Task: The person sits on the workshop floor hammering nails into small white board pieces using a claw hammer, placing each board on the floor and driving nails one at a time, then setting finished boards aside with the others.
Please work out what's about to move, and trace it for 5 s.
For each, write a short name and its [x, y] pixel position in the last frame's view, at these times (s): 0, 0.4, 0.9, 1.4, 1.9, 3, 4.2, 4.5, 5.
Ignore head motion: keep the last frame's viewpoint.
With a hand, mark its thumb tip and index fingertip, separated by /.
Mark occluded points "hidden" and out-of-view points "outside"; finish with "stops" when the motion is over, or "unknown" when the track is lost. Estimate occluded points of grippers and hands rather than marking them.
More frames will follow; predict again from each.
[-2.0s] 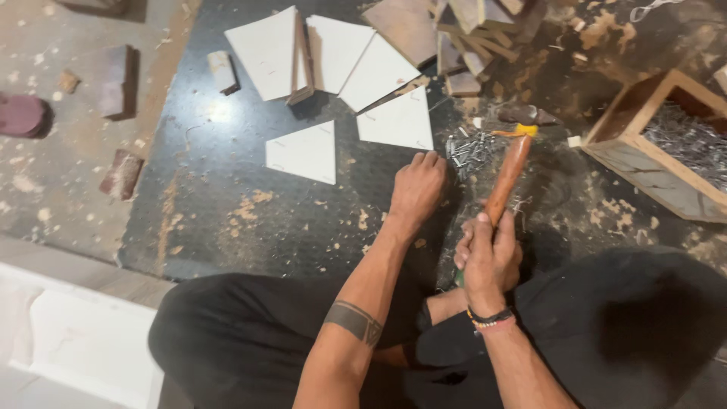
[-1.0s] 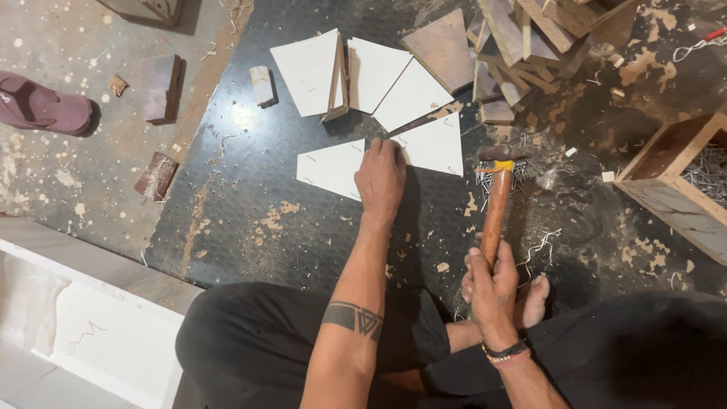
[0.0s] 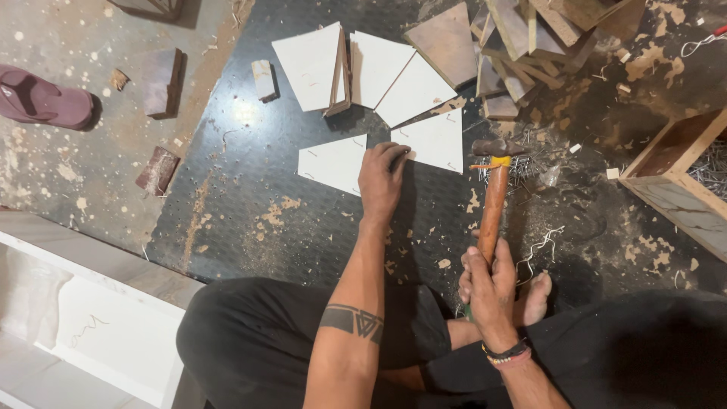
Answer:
hammer with wooden handle: [494, 207] [458, 195] [441, 194] [477, 188] [494, 182] [501, 181] [542, 183] [554, 189] [528, 186]
white trapezoid board: [434, 141] [434, 141] [434, 141] [429, 137] [340, 147] [324, 153] stops
white trapezoid board: [415, 91] [415, 91] [415, 91] [415, 91] [415, 91] [417, 101] [426, 147] stops
left hand: [406, 155]/[405, 148] [408, 157]/[408, 149] [409, 158]/[407, 148] [403, 148]/[400, 142] [319, 163]/[314, 159] [415, 170]/[403, 138] [425, 187]/[435, 174] [476, 205]/[469, 200] [437, 176]/[431, 161]
right hand: [471, 251]/[473, 234] [456, 238]/[465, 217] [447, 232]/[457, 210] [469, 230]/[469, 217] [478, 222]/[473, 217] [485, 218]/[476, 211] [512, 217]/[506, 205] [522, 219]/[518, 206] [504, 220]/[499, 205]

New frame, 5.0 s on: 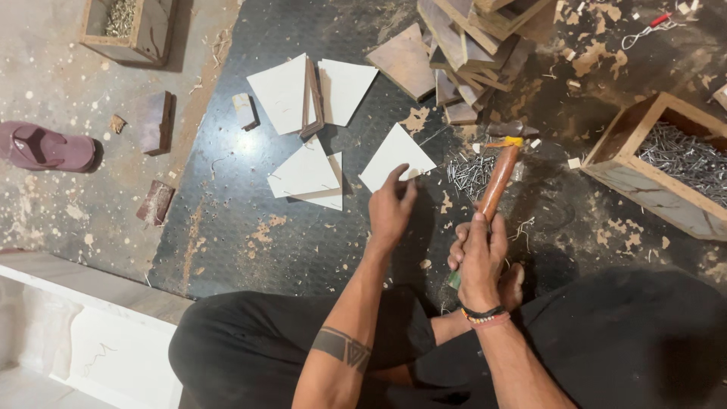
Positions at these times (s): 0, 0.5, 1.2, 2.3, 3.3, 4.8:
hammer with wooden handle: [498, 183] [483, 189] [458, 205] [461, 205] [502, 186] [436, 217]
left hand: [415, 183]/[408, 169] [426, 171]/[424, 164] [428, 168]/[425, 159] [430, 168]/[427, 161] [438, 198]/[427, 191] [397, 181]/[392, 174]
right hand: [478, 218]/[474, 204] [470, 228]/[465, 213] [458, 245]/[468, 225] [462, 241]/[470, 226] [477, 228]/[477, 223] [437, 255]/[449, 228]

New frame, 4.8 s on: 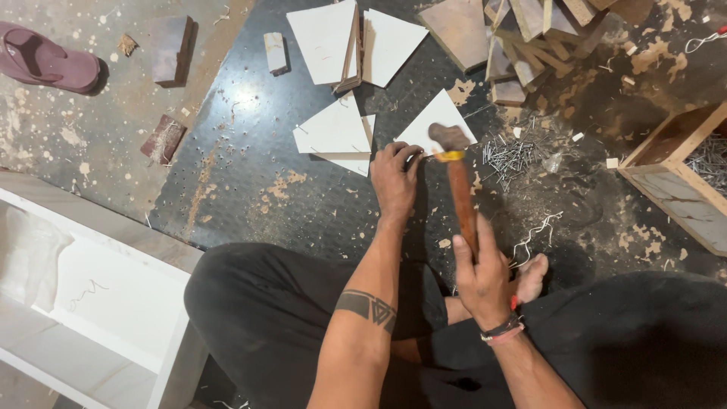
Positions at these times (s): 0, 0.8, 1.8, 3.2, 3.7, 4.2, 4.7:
hammer with wooden handle: [461, 198] [479, 180] [536, 173] [507, 178] [485, 167] [489, 164] [506, 171]
left hand: [421, 156]/[417, 148] [423, 159]/[420, 151] [480, 190]/[472, 184] [450, 125]/[451, 119] [452, 128]/[455, 119] stops
right hand: [457, 236]/[471, 211] [469, 224]/[479, 206] [500, 212]/[503, 207] [476, 219]/[485, 203] [475, 212]/[492, 190] [480, 211]/[494, 189] [490, 210]/[493, 198]

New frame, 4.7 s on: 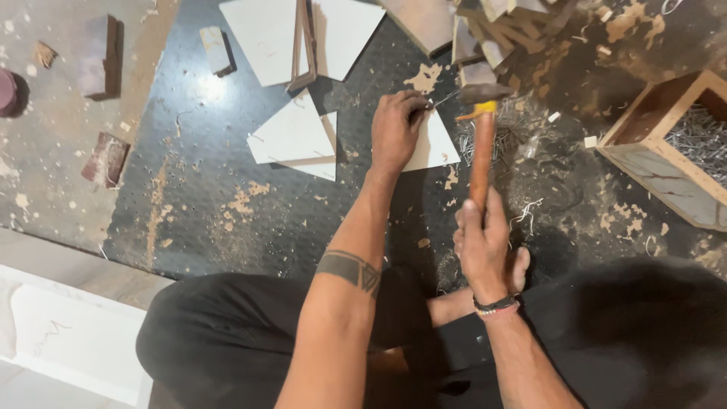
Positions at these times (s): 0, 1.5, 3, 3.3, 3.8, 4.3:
hammer with wooden handle: [482, 158] [520, 152] [445, 164] [422, 172] stops
left hand: [423, 111]/[427, 101] [462, 161]/[462, 157] [385, 137]/[383, 130] stops
right hand: [469, 201]/[470, 187] [488, 198]/[489, 196] [439, 207]/[444, 185] [428, 213]/[439, 187] [435, 211]/[446, 181] [436, 210]/[442, 187]

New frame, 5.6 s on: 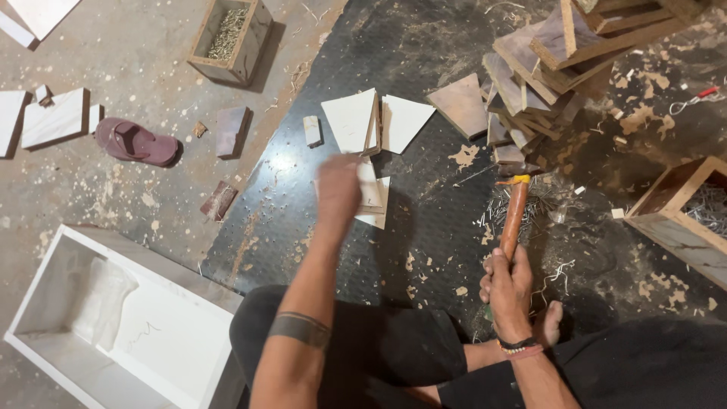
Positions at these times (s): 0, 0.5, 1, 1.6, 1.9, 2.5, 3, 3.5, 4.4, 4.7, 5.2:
hammer with wooden handle: [513, 218] [512, 218] [517, 219] [536, 219] [538, 220] [539, 221] [541, 221] [543, 222] [558, 225] [552, 223] [533, 223]
white trapezoid board: [404, 120] [407, 124] [441, 170] [436, 169] [437, 155] stops
white trapezoid board: hidden hidden [459, 181] [461, 210] [453, 199] [457, 199] [451, 198] stops
left hand: [351, 176]/[360, 161] [430, 175]/[407, 145] [431, 211]/[426, 194] [429, 239]/[426, 207] [424, 224]/[421, 196] [451, 230]/[457, 212] [486, 237]/[486, 233] [489, 233]/[489, 228] [508, 237]/[510, 230] [501, 227]/[500, 216] [441, 193]/[434, 178]
right hand: [495, 252]/[494, 243] [488, 252]/[490, 245] [493, 252]/[495, 241] [506, 251]/[511, 237] [509, 252]/[513, 237] [508, 253]/[514, 239] [510, 254]/[517, 238] [511, 253]/[517, 239] [522, 255]/[530, 241] [518, 255]/[526, 240] [505, 257]/[512, 241]

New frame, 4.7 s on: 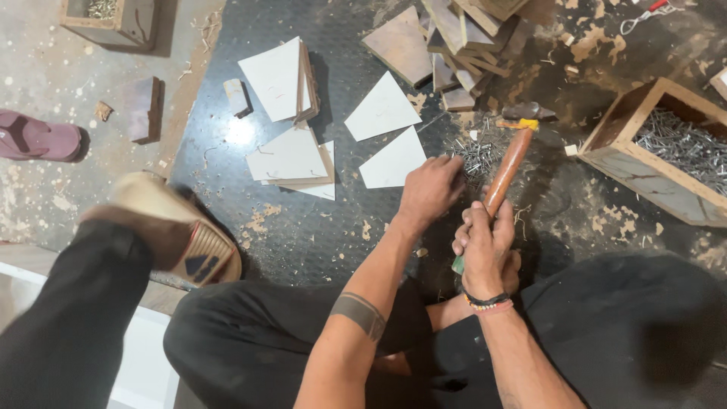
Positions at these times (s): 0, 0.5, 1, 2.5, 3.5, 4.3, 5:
hammer with wooden handle: [508, 169] [489, 172] [476, 174] [440, 174] [494, 161] [466, 165] [421, 185]
left hand: [459, 179]/[457, 167] [393, 151]/[385, 135] [410, 138]/[408, 132] [413, 140]/[411, 134] [449, 162]/[448, 159] [378, 153]/[371, 147] [383, 162]/[378, 153]
right hand: [476, 207]/[483, 190] [464, 210]/[470, 193] [455, 214]/[461, 195] [442, 210]/[452, 190] [473, 205]/[469, 197] [459, 206]/[454, 192] [427, 220]/[434, 199]

